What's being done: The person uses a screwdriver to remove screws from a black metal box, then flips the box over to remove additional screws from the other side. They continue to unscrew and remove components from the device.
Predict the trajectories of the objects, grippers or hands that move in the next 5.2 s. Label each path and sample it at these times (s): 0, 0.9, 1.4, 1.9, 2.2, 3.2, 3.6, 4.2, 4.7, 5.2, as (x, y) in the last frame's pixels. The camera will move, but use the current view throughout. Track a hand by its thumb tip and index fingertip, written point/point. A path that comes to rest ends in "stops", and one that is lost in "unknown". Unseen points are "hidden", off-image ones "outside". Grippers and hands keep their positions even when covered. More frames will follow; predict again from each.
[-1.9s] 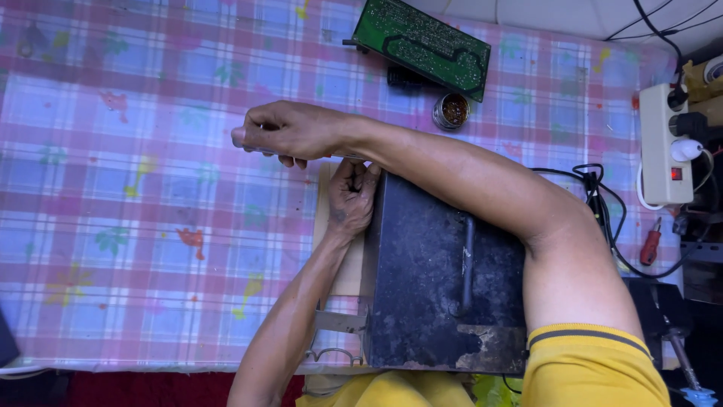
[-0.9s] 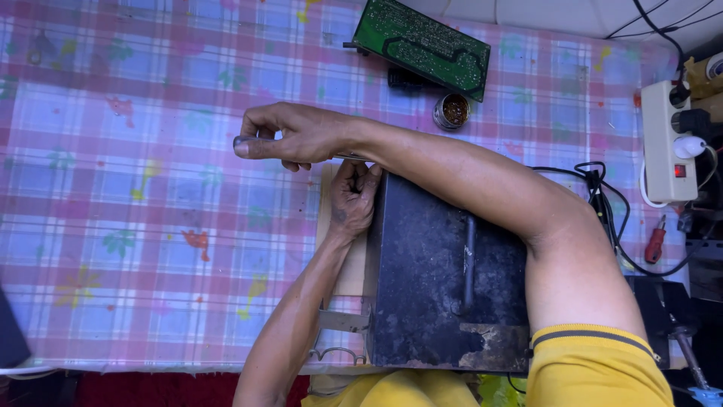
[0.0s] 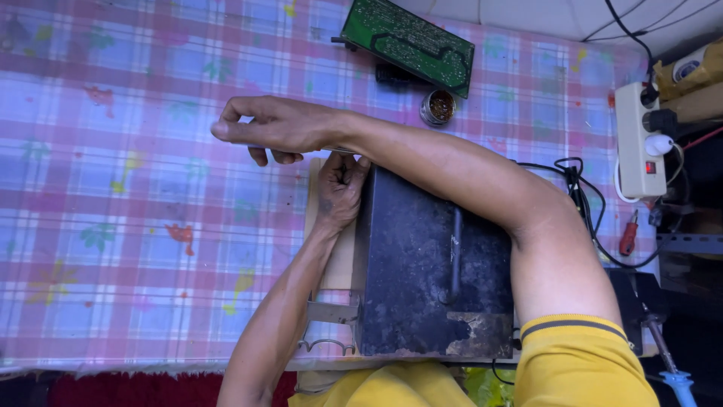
black metal box with handle: (436, 266) (436, 266) (436, 266) (436, 266) (436, 266) (436, 266) (436, 266) (436, 266) (423, 266) (413, 268)
clear-handled screwdriver with red collar: (271, 139) (268, 147) (286, 159) (284, 155) (282, 159) (284, 165) (282, 172) (281, 170) (284, 176) (281, 182)
left hand: (364, 159)/(358, 170) (277, 163)/(308, 163) (295, 160)/(297, 163) (319, 179)/(310, 192) (343, 191)/(345, 184) (345, 190)/(347, 187) (344, 192)/(351, 183) (341, 190)/(349, 181) (370, 270)/(397, 241) (358, 268)/(391, 240)
right hand: (220, 131)/(227, 143) (216, 113)/(219, 121) (233, 141)/(236, 145) (245, 152)/(244, 145) (244, 156)/(238, 147) (254, 178)/(247, 157) (261, 180)/(249, 165) (238, 169)/(251, 180) (240, 174)/(253, 189) (237, 186)/(252, 193)

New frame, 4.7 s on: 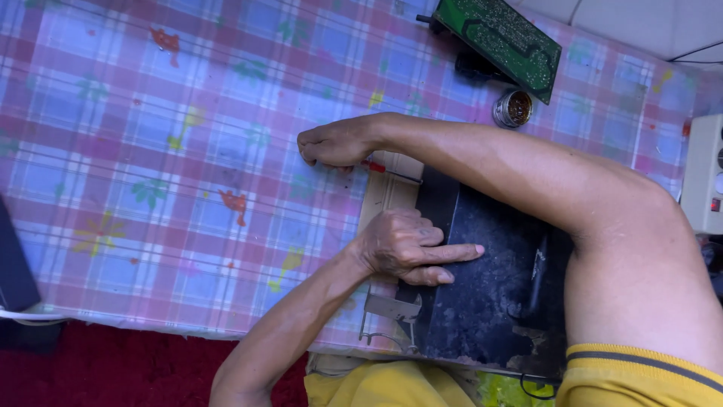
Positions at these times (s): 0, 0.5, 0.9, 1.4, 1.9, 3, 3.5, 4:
black metal box with handle: (495, 277) (489, 280) (481, 294) (518, 300) (617, 336) (640, 360) (677, 375) outside
clear-handled screwdriver with red collar: (350, 159) (347, 166) (354, 172) (349, 110) outside (596, 327) (651, 320) (683, 329)
left hand: (451, 277)/(483, 251) (436, 272)/(473, 248) (442, 269)/(477, 249) (448, 263)/(467, 235) (426, 123)/(434, 117) (463, 165)/(460, 154) (514, 188)/(508, 193) (602, 185)/(582, 191)
right hand: (308, 152)/(315, 168) (302, 163)/(316, 173) (308, 175)/(323, 178) (294, 116)/(301, 115) outside (545, 307)/(561, 312) (638, 311)/(635, 315) (679, 326)/(673, 324)

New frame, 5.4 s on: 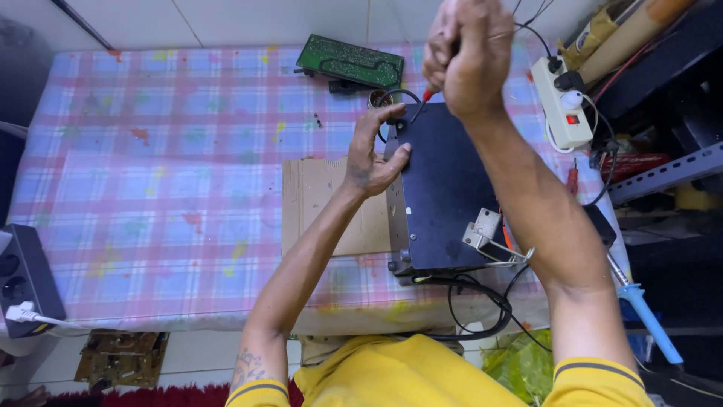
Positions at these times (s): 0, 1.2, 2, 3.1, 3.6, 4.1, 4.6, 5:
black metal box with handle: (443, 192) (437, 178) (435, 181) (451, 189) stops
clear-handled screwdriver with red collar: (446, 66) (421, 51) (411, 47) (412, 55) (429, 52) (421, 53) (423, 52) (416, 52)
left hand: (404, 144)/(402, 107) (404, 146)/(400, 113) (403, 147)/(398, 114) (403, 104)/(414, 87) (412, 109)/(429, 88) (411, 106)/(421, 102) (406, 108)/(396, 71) (421, 108)/(392, 107)
right hand: (469, 4)/(448, 42) outside/(419, 10) (393, 27)/(401, 24) outside/(385, 25) (430, 11)/(411, 21) (427, 13)/(408, 15) (437, 9)/(410, 15) (425, 20)/(413, 18)

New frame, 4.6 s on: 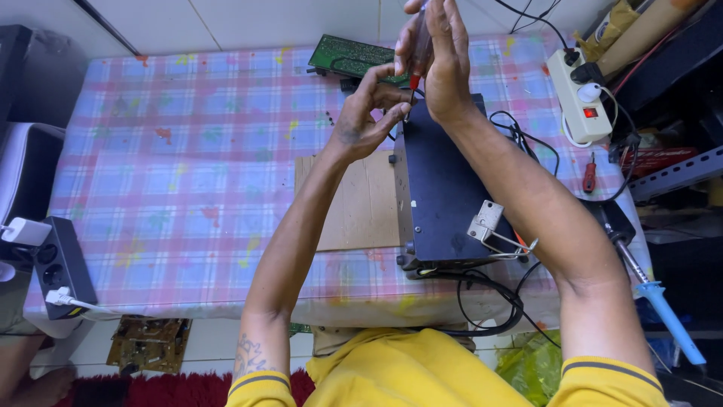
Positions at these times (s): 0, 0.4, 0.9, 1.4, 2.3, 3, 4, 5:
black metal box with handle: (450, 189) (450, 189) (450, 189) (450, 189) (450, 189) (450, 189) (450, 189) (415, 172)
clear-handled screwdriver with red collar: (421, 51) (415, 50) (452, 36) (455, 85) (450, 168) (442, 187) (445, 205) (440, 217)
small metal screw: hidden (407, 124) (404, 124) (325, 121) hidden hidden hidden hidden
left hand: (409, 106)/(400, 70) (425, 106)/(396, 105) (407, 117)/(393, 119) (329, 122)/(327, 115) (424, 224)/(425, 215) (426, 223)/(429, 222) (419, 230)/(425, 219) (461, 280)/(435, 202)
right hand: (434, 8)/(409, 14) (421, 19)/(412, 18) outside/(444, 14) (488, 29)/(427, 62) (473, 157)/(448, 174) (454, 184)/(424, 200) (455, 182)/(436, 181) (434, 186)/(428, 195)

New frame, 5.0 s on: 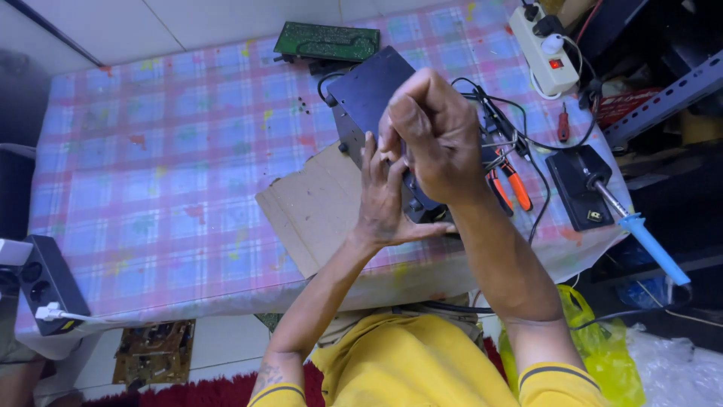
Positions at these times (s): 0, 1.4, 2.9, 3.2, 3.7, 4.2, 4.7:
black metal box with handle: (390, 124) (417, 115) (422, 129) stops
clear-handled screwdriver with red collar: (409, 141) (388, 126) (396, 121) (407, 113) (408, 124) (406, 118) (430, 128)
left hand: (449, 228)/(414, 154) (390, 223)/(406, 172) (408, 170)/(388, 166) (398, 169)/(403, 165) (396, 170)/(388, 177) (392, 176)/(398, 163) (395, 174)/(398, 162)
right hand: (397, 106)/(396, 125) (383, 91)/(384, 147) (418, 110)/(429, 80) (455, 73)/(399, 85) (457, 84)/(400, 89) (451, 74)/(393, 80) (485, 111)/(410, 105)

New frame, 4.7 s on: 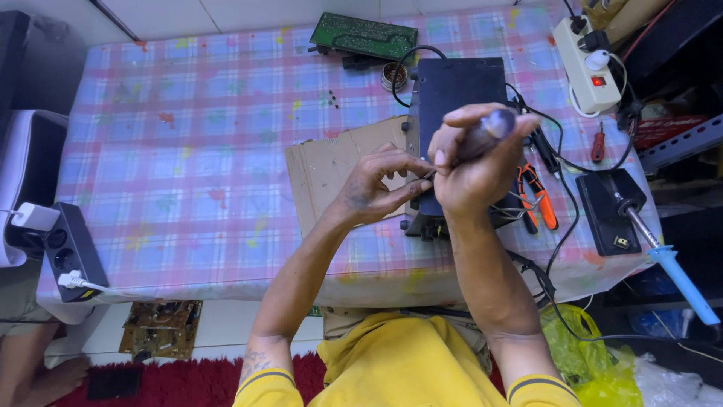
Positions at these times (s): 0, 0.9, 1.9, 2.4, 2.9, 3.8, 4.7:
black metal box with handle: (458, 141) (458, 141) (443, 138) (413, 142) (385, 148) (399, 150) (402, 153)
clear-handled screwdriver with red collar: (477, 140) (715, 228) (504, 123) (492, 124) (480, 154) (495, 177) (489, 174)
small metal screw: (427, 181) (330, 76) hidden hidden hidden hidden hidden
left hand: (430, 182)/(435, 170) (336, 74)/(329, 75) (418, 139)/(401, 108) (341, 166)/(348, 131) (310, 114)/(331, 136) (352, 122)/(370, 142) (375, 157)/(357, 130)
right hand: (539, 128)/(459, 115) outside (482, 115)/(487, 99) (464, 120)/(472, 104) (468, 153)/(473, 153) (473, 187)/(489, 188) (447, 148)/(466, 116)

